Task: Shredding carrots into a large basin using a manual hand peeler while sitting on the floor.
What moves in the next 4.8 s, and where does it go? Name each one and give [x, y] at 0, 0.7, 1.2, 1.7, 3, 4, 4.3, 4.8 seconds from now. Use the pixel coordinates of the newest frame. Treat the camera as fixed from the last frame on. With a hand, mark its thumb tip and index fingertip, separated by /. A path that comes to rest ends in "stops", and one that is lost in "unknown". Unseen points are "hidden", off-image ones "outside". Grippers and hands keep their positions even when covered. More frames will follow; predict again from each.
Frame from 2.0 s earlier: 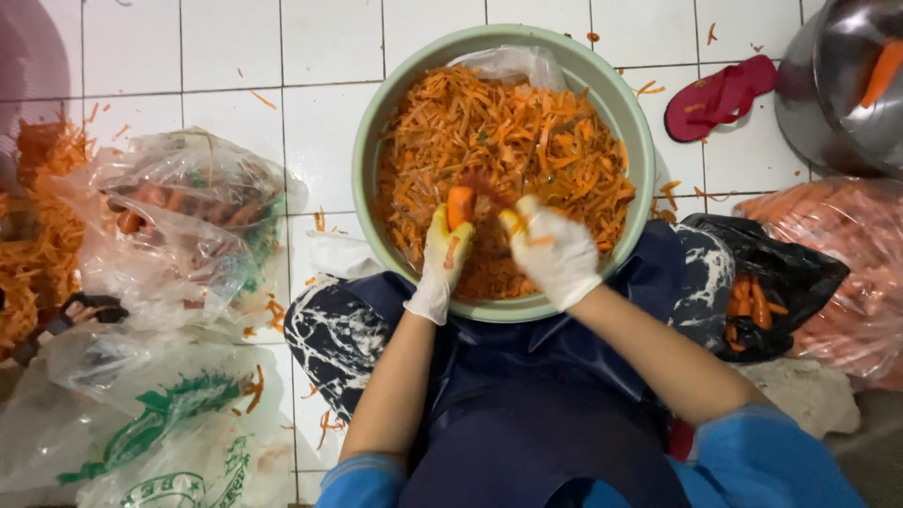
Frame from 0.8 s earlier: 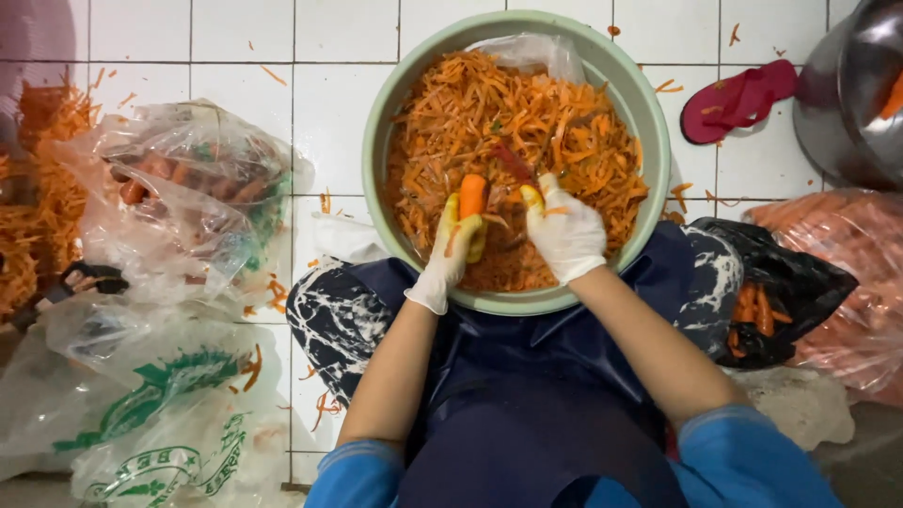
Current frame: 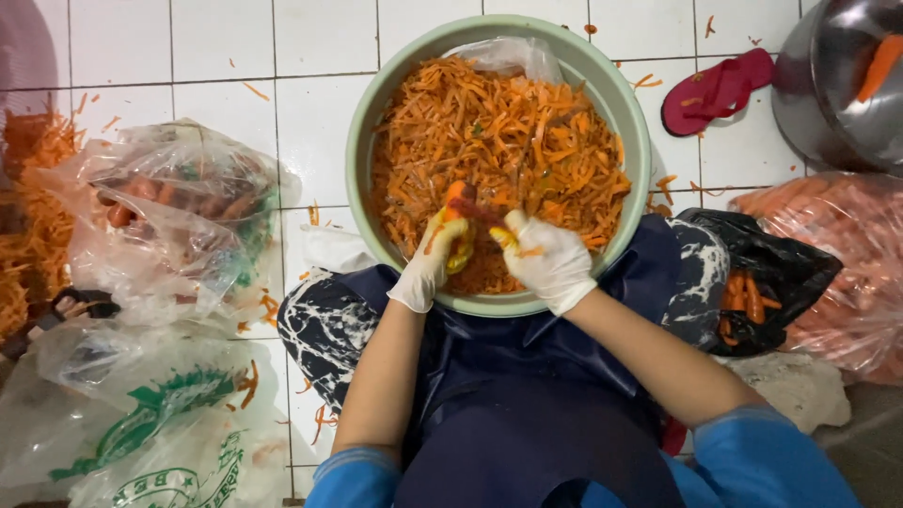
red hand peeler: [487, 214] [496, 212] [520, 196] [503, 207] [539, 176] [496, 228] [504, 204] [494, 209]
short thick carrot: [457, 203] [460, 208] [485, 227] [470, 213] [460, 216] [458, 228] [484, 236] [477, 240]
left hand: [468, 233]/[469, 219] [468, 240]/[468, 234] [506, 246]/[479, 217] [466, 226]/[465, 204] [478, 239]/[453, 201] [480, 239]/[472, 215] [493, 252]/[479, 228] [487, 246]/[480, 220]
right hand: [504, 229]/[519, 215] [506, 230]/[525, 221] [498, 208]/[506, 212] [517, 228]/[529, 211] [529, 203]/[552, 187] [509, 244]/[531, 235] [516, 225]/[524, 207] [509, 230]/[525, 213]

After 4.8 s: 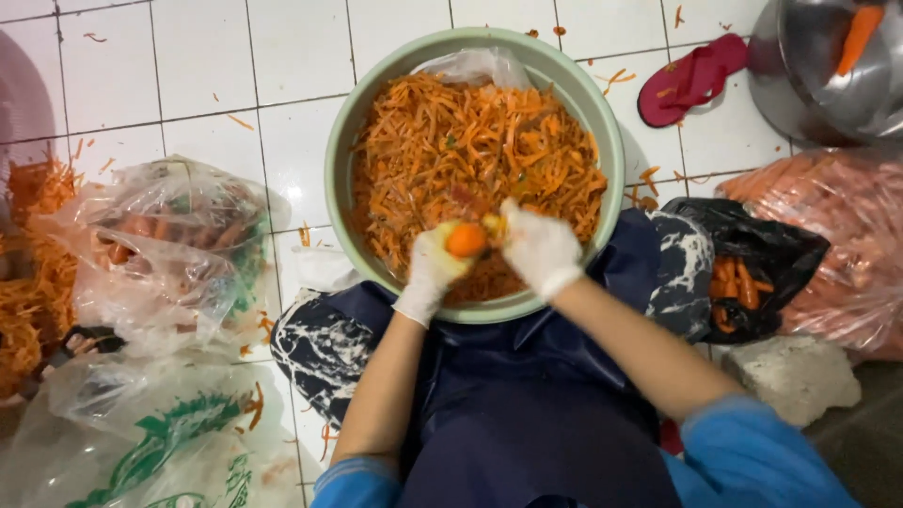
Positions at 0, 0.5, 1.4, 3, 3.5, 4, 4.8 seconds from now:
red hand peeler: [478, 209] [484, 217] [500, 190] hidden [639, 165] [570, 108] [603, 172]
left hand: [476, 245]/[467, 220] [478, 237]/[469, 220] [490, 256]/[486, 247] outside [69, 214]/[24, 185] [68, 163]/[73, 159] [66, 226]/[16, 221]
right hand: [495, 228]/[511, 210] [492, 236]/[514, 224] [514, 220]/[521, 204] unknown

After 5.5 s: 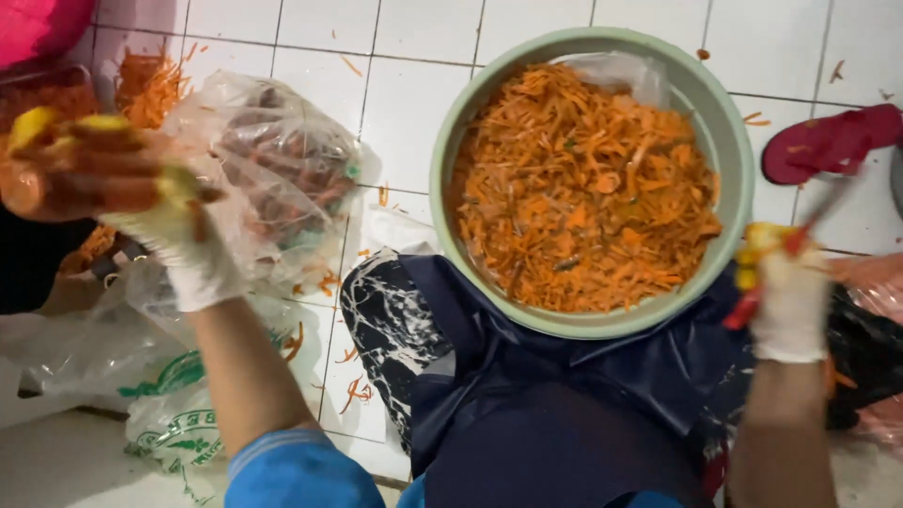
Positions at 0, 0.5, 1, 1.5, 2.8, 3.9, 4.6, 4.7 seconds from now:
red hand peeler: [790, 247] [678, 251] [609, 199] [582, 205] [594, 197] [560, 210] [584, 203] [585, 205]
long tapered carrot: [92, 190] [506, 171] [555, 226] [531, 219] [533, 220] [517, 229] [532, 225] [537, 233]
pair of unpeeled carrots: [96, 164] [506, 167] [497, 177] stops
left hand: [179, 184]/[84, 145] [503, 210]/[493, 164] [562, 259]/[534, 216] [527, 258]/[499, 236] [512, 245]/[507, 246] [505, 252]/[498, 237] [525, 250]/[505, 234] [526, 253]/[513, 244]
right hand: [762, 237]/[762, 233] [655, 264]/[667, 254] [585, 213]/[611, 184] [608, 223]/[611, 200] [610, 217]/[619, 195] [582, 226]/[588, 225] [601, 222]/[602, 202] [599, 233]/[605, 211]

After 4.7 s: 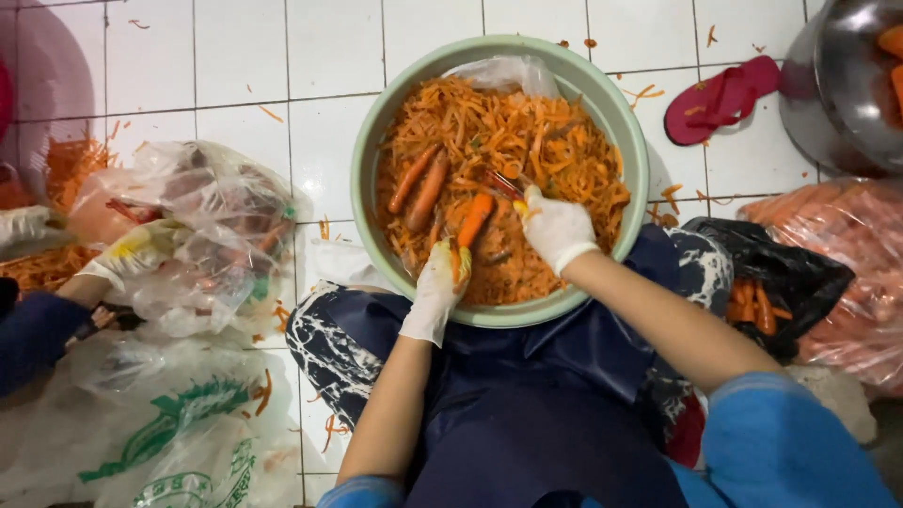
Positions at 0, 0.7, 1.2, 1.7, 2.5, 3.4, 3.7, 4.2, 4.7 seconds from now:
red hand peeler: [509, 188] [486, 209] [469, 234] [491, 202] [486, 217] [499, 190] [486, 207] [509, 184] [520, 179]
left hand: [466, 244]/[455, 237] [453, 244]/[462, 244] [458, 246]/[466, 256] [465, 247]/[447, 217] [438, 235]/[450, 242] [446, 232]/[442, 230] [451, 235]/[441, 237] [450, 230]/[437, 219] [477, 253]/[459, 229]
right hand: [527, 211]/[530, 190] [513, 229]/[521, 221] [505, 242]/[505, 228] [516, 229]/[520, 211] [512, 231]/[513, 207] [519, 210]/[527, 200] [513, 224]/[514, 230] [520, 212]/[529, 208] [517, 176]/[520, 174]

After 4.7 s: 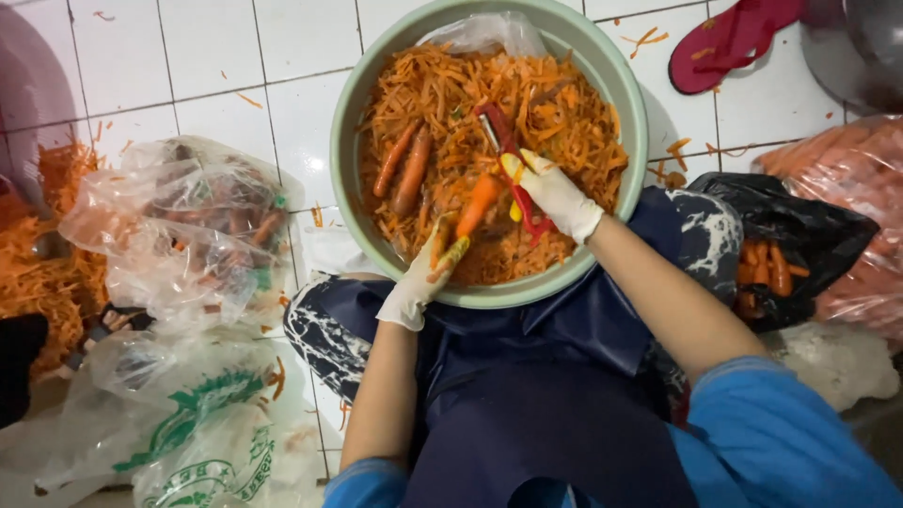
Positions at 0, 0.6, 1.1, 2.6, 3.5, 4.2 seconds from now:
red hand peeler: [511, 162] [481, 208] [500, 176] [534, 166] [503, 173] [504, 169]
long tapered carrot: [477, 206] [456, 207] [478, 220] [501, 212] [469, 213] [463, 206]
left hand: [470, 243]/[452, 217] [471, 216]/[458, 193] [479, 221]/[468, 209] [502, 265]/[480, 211] [468, 247]/[450, 232] [468, 246]/[442, 231]
right hand: [505, 160]/[511, 156] [502, 223]/[518, 216] [510, 200]/[526, 188] [501, 182]/[516, 170] [521, 200]/[525, 189] [519, 195]/[531, 175]

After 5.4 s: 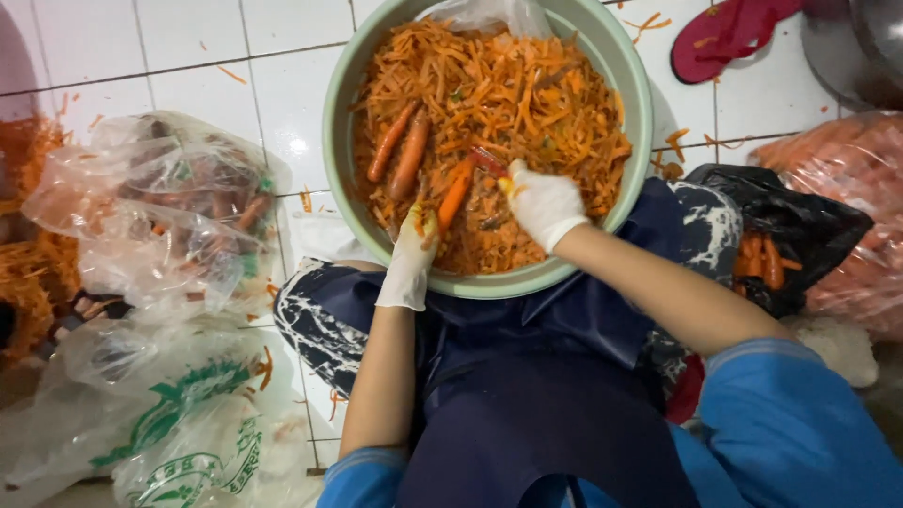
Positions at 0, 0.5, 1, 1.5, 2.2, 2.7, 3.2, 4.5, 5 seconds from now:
red hand peeler: [494, 164] [472, 185] [482, 173] [492, 164] [487, 167] [490, 156] [492, 164] [508, 194] [498, 207]
long tapered carrot: [454, 198] [447, 195] [457, 198] [453, 200] [450, 196] [460, 188] [459, 194] [432, 172] [443, 192]
left hand: [433, 201]/[427, 192] [429, 198]/[433, 196] [459, 220]/[438, 211] [442, 207]/[453, 195] [427, 205]/[433, 204] [448, 210]/[434, 201] [461, 221]/[441, 204] [458, 194]/[435, 176] [455, 212]/[449, 185]
right hand: [509, 188]/[516, 176] [497, 204]/[508, 192] [504, 192]/[517, 181] [506, 185]/[517, 169] [508, 192]/[517, 176] [503, 175]/[518, 166] [510, 183]/[519, 169] [516, 222]/[529, 192] [468, 244]/[488, 195]

